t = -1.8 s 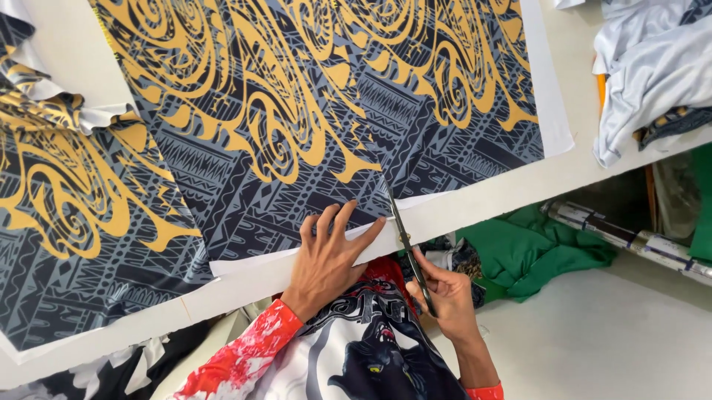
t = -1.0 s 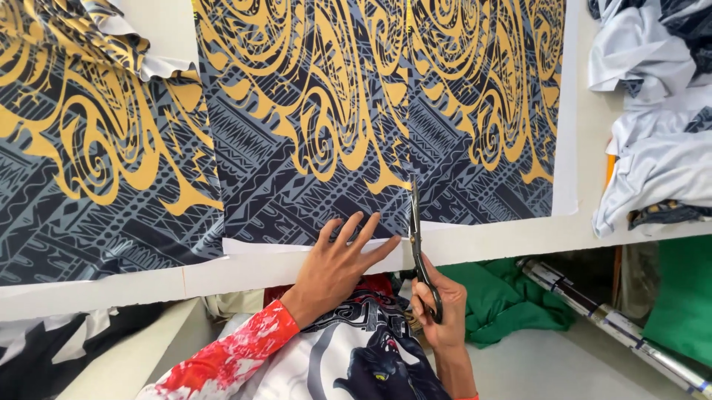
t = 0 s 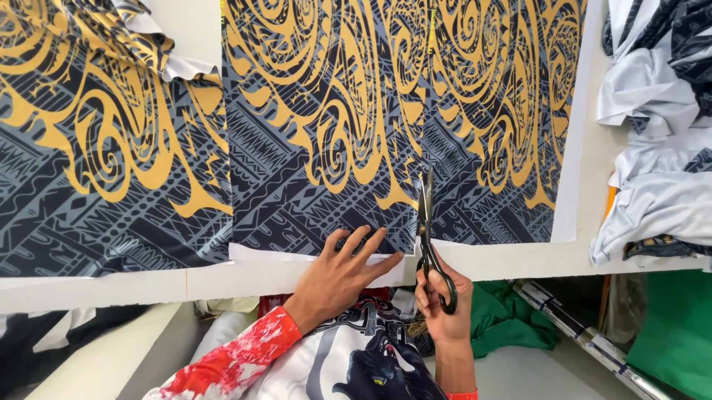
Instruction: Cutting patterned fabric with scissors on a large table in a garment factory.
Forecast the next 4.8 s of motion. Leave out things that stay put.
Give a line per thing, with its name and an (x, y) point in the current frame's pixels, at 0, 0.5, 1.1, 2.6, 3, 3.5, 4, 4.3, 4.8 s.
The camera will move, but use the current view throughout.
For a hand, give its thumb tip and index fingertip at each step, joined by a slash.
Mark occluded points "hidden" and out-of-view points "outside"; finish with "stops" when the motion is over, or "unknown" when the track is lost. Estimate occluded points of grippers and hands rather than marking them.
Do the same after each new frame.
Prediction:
black-handled scissors: (426, 237) (426, 220) (426, 206) (430, 157) (428, 140) (431, 111) (435, 98) (433, 91) (438, 69)
navy and gold patterned fabric panel: (326, 117) (325, 113) (320, 114) (325, 100) (321, 96) (320, 90) stops
right hand: (432, 273)/(425, 244) (432, 255)/(427, 227) (430, 235)/(427, 208) (439, 190)/(434, 196) (434, 174)/(434, 151) (440, 148)/(438, 165) (446, 128)/(432, 118) (437, 127)/(434, 107) (449, 99)/(435, 94)

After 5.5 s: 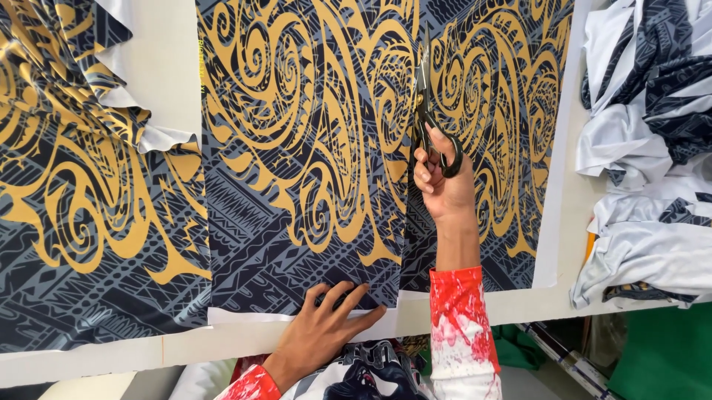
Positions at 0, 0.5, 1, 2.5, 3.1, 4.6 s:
black-handled scissors: (424, 106) (425, 89) (425, 75) (430, 2) outside outside
navy and gold patterned fabric panel: (307, 139) (309, 134) (309, 133) (312, 117) (313, 115) (323, 114)
left hand: (350, 317)/(379, 310) (350, 316)/(379, 309) (352, 314)/(379, 309) (366, 328)/(382, 305) (378, 344)/(378, 308) (376, 329)/(382, 304)
right hand: (436, 134)/(425, 122) (436, 118)/(424, 107) (438, 103)/(426, 93) (439, 22)/(430, 30) outside outside

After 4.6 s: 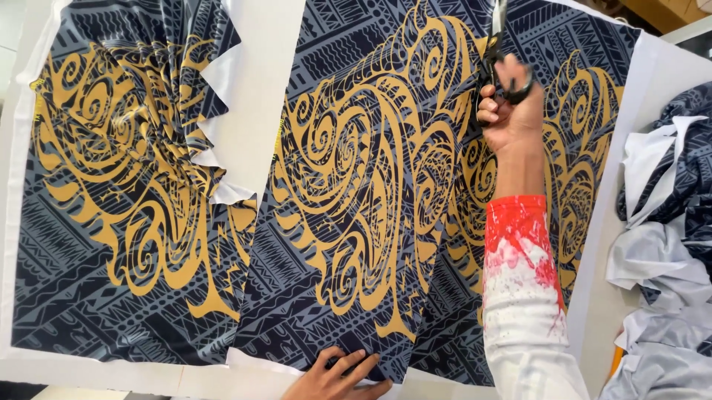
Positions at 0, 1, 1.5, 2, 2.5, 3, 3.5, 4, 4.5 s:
black-handled scissors: (493, 51) (479, 57) (444, 273) (456, 330) (444, 334) (415, 326) (436, 382) outside outside
navy and gold patterned fabric panel: (367, 183) (361, 171) (180, 125) (175, 122) stops
navy and gold patterned fabric panel with white border: (556, 183) (556, 183) (556, 183) (556, 183) (506, 243) (421, 193) (427, 207) (435, 196) (440, 230)
left hand: outside/(391, 378) (364, 397)/(377, 360) (92, 330)/(129, 282) (331, 161)/(332, 143) (501, 134)/(494, 95) (337, 51)/(297, 23) (397, 145)/(402, 131) (486, 372)/(494, 352) (493, 394)/(501, 380)
right hand: (505, 59)/(491, 63) (465, 81)/(466, 73) (422, 302)/(461, 278) (427, 355)/(469, 345) (419, 357)/(457, 342) (396, 362)/(427, 337) (425, 392)/(451, 372) outside outside

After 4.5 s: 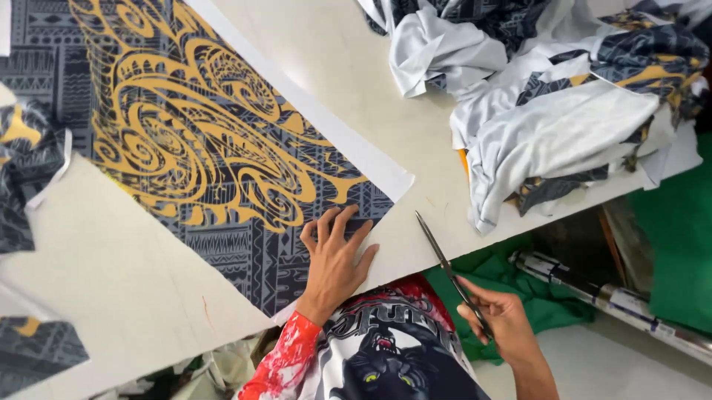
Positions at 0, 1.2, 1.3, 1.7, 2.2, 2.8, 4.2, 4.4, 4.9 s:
black-handled scissors: (448, 270) (390, 301) (390, 299) (388, 294) (390, 300) (391, 309) (378, 281) (377, 283) (369, 271)
navy and gold patterned fabric panel with white border: (206, 139) (217, 140) (216, 137) (218, 137) (216, 138) (214, 142) stops
left hand: (372, 243)/(367, 227) (346, 278)/(345, 260) (351, 270)/(350, 254) (352, 271)/(353, 258) (351, 271)/(353, 259) (347, 272)/(352, 254) (345, 271)/(352, 258) stops
right hand: (456, 308)/(457, 274) (391, 345)/(401, 304) (389, 346)/(401, 306) (385, 336)/(398, 298) (386, 344)/(398, 305) (393, 358)/(402, 319) (378, 326)/(389, 290) (378, 325)/(388, 293) (370, 315)/(381, 282)

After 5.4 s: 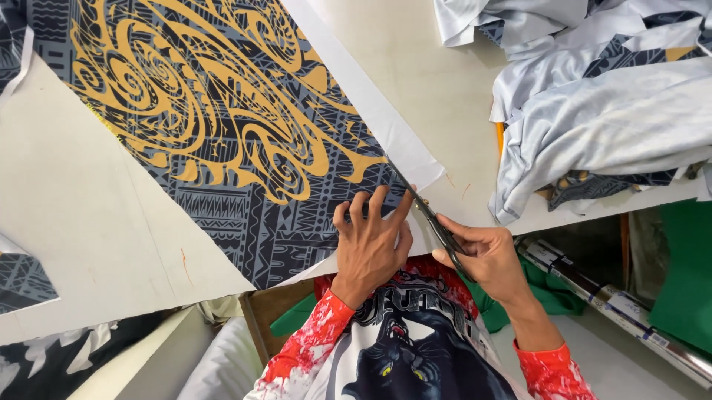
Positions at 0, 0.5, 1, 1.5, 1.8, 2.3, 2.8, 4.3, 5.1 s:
black-handled scissors: (426, 210) (419, 195) (413, 178) (404, 170) (400, 163) (390, 154) (376, 132) (332, 73) (298, 27)
navy and gold patterned fabric panel with white border: (228, 98) (234, 115) (236, 114) (235, 111) (234, 109) (230, 106) (234, 104) (226, 98) (231, 95)
left hand: (400, 222)/(410, 196) (404, 222)/(405, 200) (416, 247)/(409, 197) (416, 250)/(410, 196) (416, 250)/(409, 197) (414, 253)/(406, 201) (413, 252)/(405, 201) (412, 254)/(404, 201) (414, 260)/(402, 203)
right hand: (431, 254)/(436, 216) (434, 240)/(434, 208) (436, 221)/(432, 192) (420, 209)/(417, 182) (417, 203)/(414, 176) (406, 193)/(404, 164) (391, 169)/(389, 142) (349, 108)/(347, 86) (324, 59)/(337, 63)

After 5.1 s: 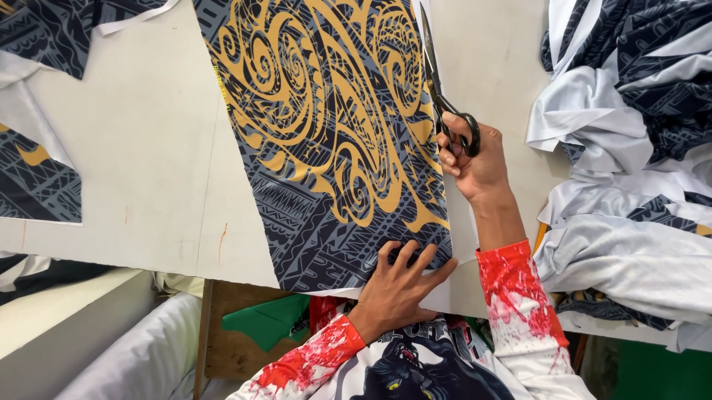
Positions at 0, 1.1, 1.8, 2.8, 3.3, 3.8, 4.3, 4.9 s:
black-handled scissors: (435, 84) (425, 39) (416, 11) outside outside outside outside outside
left hand: (434, 315)/(451, 262) (433, 318)/(449, 262) (434, 319)/(448, 264) (431, 318)/(446, 264) (434, 316)/(447, 263) (433, 316)/(446, 264) (434, 318)/(446, 263) (430, 282)/(442, 261)
right hand: (446, 119)/(451, 125) (434, 66)/(443, 73) (426, 37)/(425, 32) outside outside outside outside outside

